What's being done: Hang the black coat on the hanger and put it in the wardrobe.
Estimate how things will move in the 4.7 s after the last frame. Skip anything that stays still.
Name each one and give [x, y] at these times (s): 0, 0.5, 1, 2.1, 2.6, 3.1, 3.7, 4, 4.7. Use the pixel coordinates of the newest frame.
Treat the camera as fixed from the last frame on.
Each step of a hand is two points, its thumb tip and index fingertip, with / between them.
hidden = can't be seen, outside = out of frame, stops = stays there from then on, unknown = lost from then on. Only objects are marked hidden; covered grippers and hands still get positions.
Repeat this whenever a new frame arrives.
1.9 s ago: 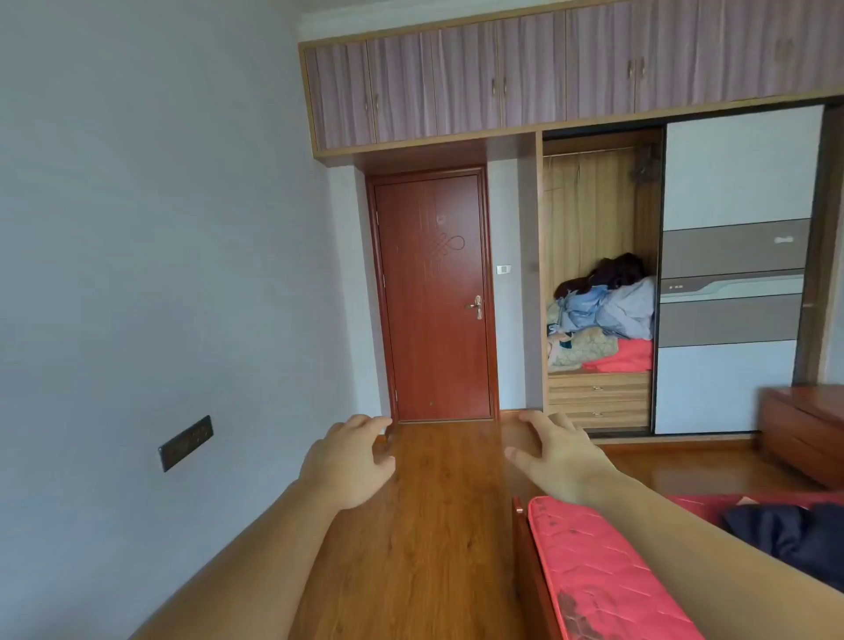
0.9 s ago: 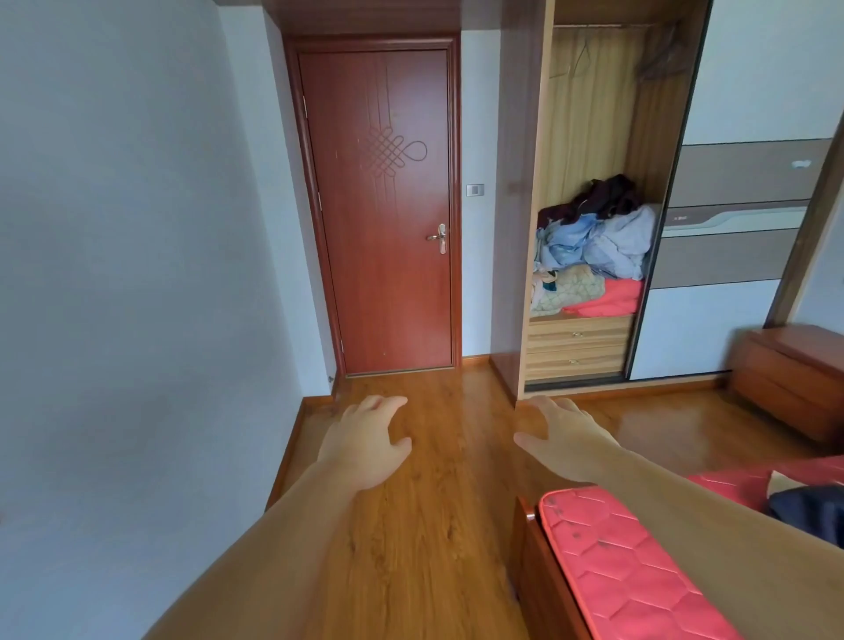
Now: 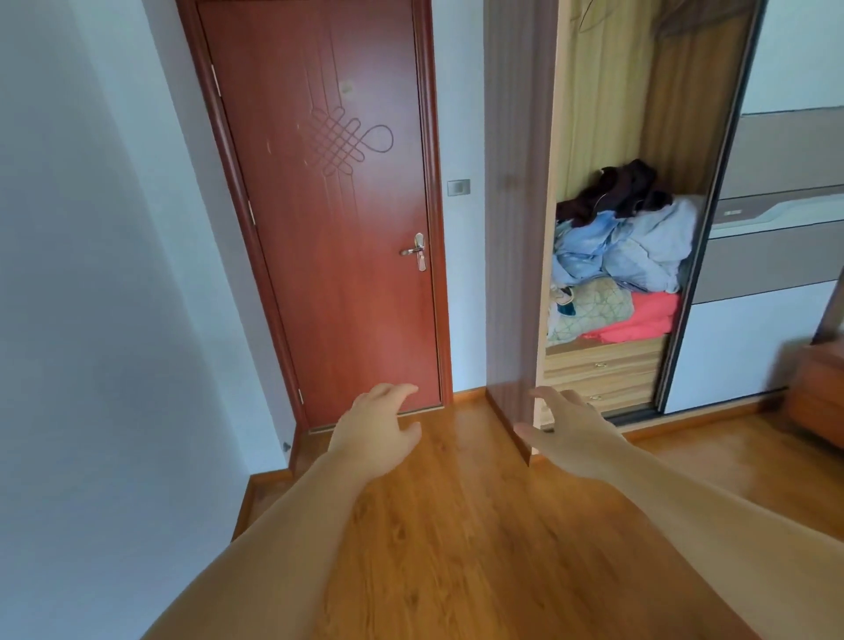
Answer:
left hand: [417, 417]/[418, 381] [476, 314]/[482, 297] [620, 309]/[630, 297] outside outside outside outside outside outside
right hand: [515, 422]/[530, 386] [535, 322]/[556, 309] [666, 316]/[692, 310] outside outside outside outside outside outside

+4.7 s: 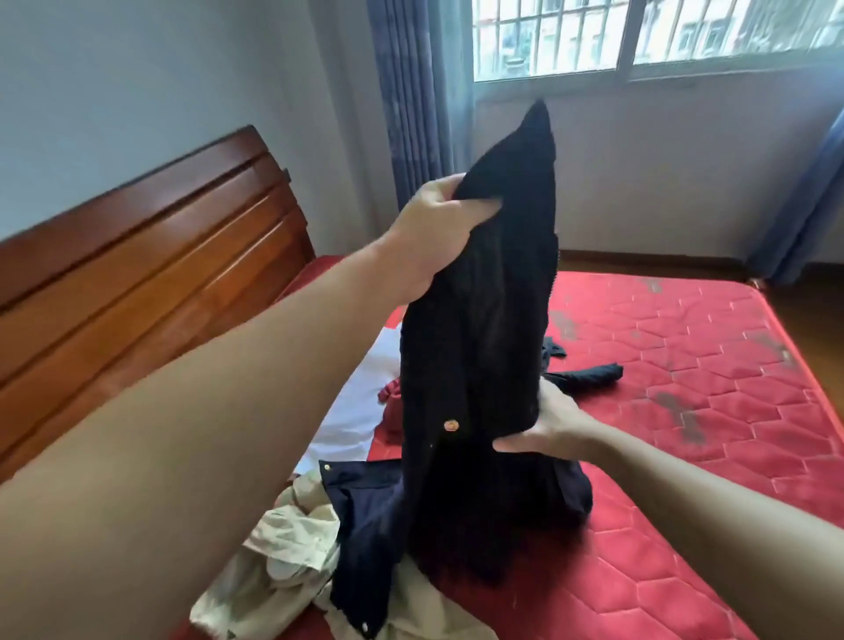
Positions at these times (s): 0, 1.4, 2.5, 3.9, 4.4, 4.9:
black coat: [468, 396] [564, 405] [557, 401] hidden outside hidden
left hand: [495, 210]/[510, 203] [493, 210]/[481, 220] [447, 192]/[443, 135] [525, 74]/[491, 43] unknown
right hand: [494, 443]/[498, 392] [611, 292]/[566, 251] outside/[500, 16] outside/[658, 17] [371, 484]/[367, 415] unknown

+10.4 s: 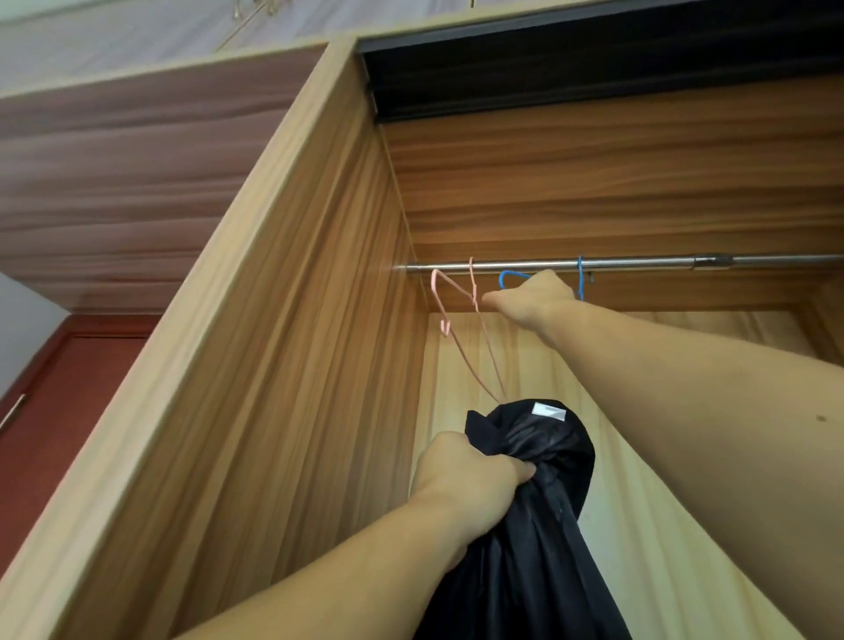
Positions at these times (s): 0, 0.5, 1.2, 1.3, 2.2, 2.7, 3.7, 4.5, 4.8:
black coat: [527, 548] [526, 558] [477, 581] [489, 606] hidden hidden hidden hidden hidden
blue wire hanger: [554, 284] [576, 317] [595, 337] [611, 414] outside hidden hidden hidden hidden
left hand: [531, 466]/[513, 465] [530, 483]/[513, 480] [483, 488]/[474, 484] [501, 495]/[489, 488] unknown
right hand: [481, 292]/[526, 294] [627, 290]/[617, 296] [637, 364]/[641, 389] [608, 407]/[617, 421] unknown

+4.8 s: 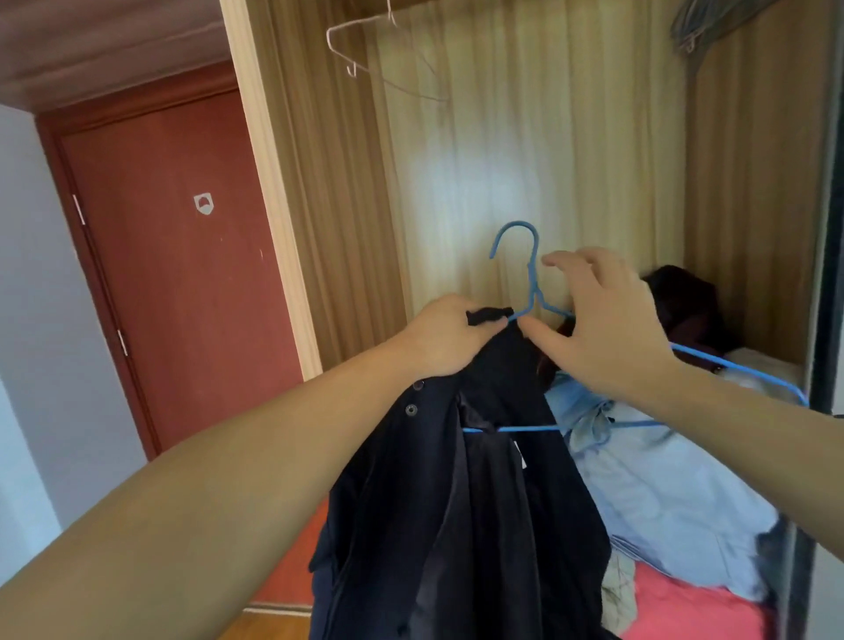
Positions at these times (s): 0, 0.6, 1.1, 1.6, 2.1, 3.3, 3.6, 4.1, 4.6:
black coat: [462, 501] [426, 495] [392, 530] [416, 513] [434, 513] [487, 479] [509, 474] [551, 471] [589, 466]
blue wire hanger: [554, 369] [516, 307] [385, 393] [393, 366] [464, 376] [458, 362] [492, 331] [527, 327] [517, 303]
left hand: [505, 317]/[493, 350] [450, 265]/[430, 299] [317, 365]/[315, 374] [315, 344]/[317, 343] [430, 342]/[415, 355] [410, 297]/[400, 310] [385, 319]/[377, 340] [414, 303]/[424, 305] [518, 256]/[511, 276]
right hand: [528, 311]/[546, 287] [522, 442]/[516, 438] [551, 360]/[554, 366] [558, 337]/[552, 332] [513, 345]/[515, 359] [514, 354]/[543, 378] [565, 324]/[568, 340] [603, 318]/[605, 335] [616, 341]/[599, 330]

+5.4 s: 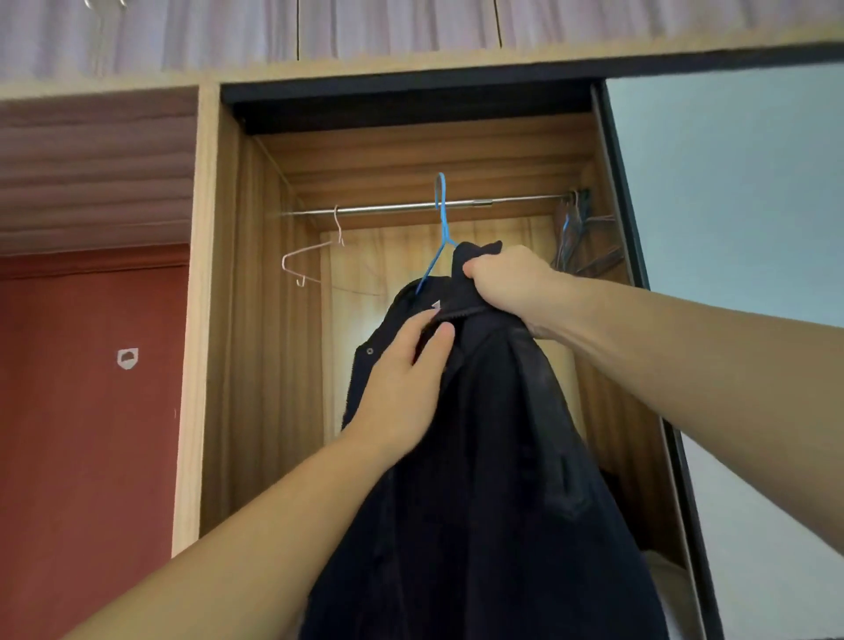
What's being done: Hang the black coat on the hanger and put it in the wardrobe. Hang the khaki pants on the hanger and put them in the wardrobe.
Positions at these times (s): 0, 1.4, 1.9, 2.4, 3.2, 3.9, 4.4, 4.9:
black coat: [481, 468] hidden hidden [462, 316] [475, 318] [474, 350] [454, 401] [456, 427]
blue wire hanger: [442, 257] hidden hidden [473, 235] [464, 245] [455, 275] [438, 286] hidden

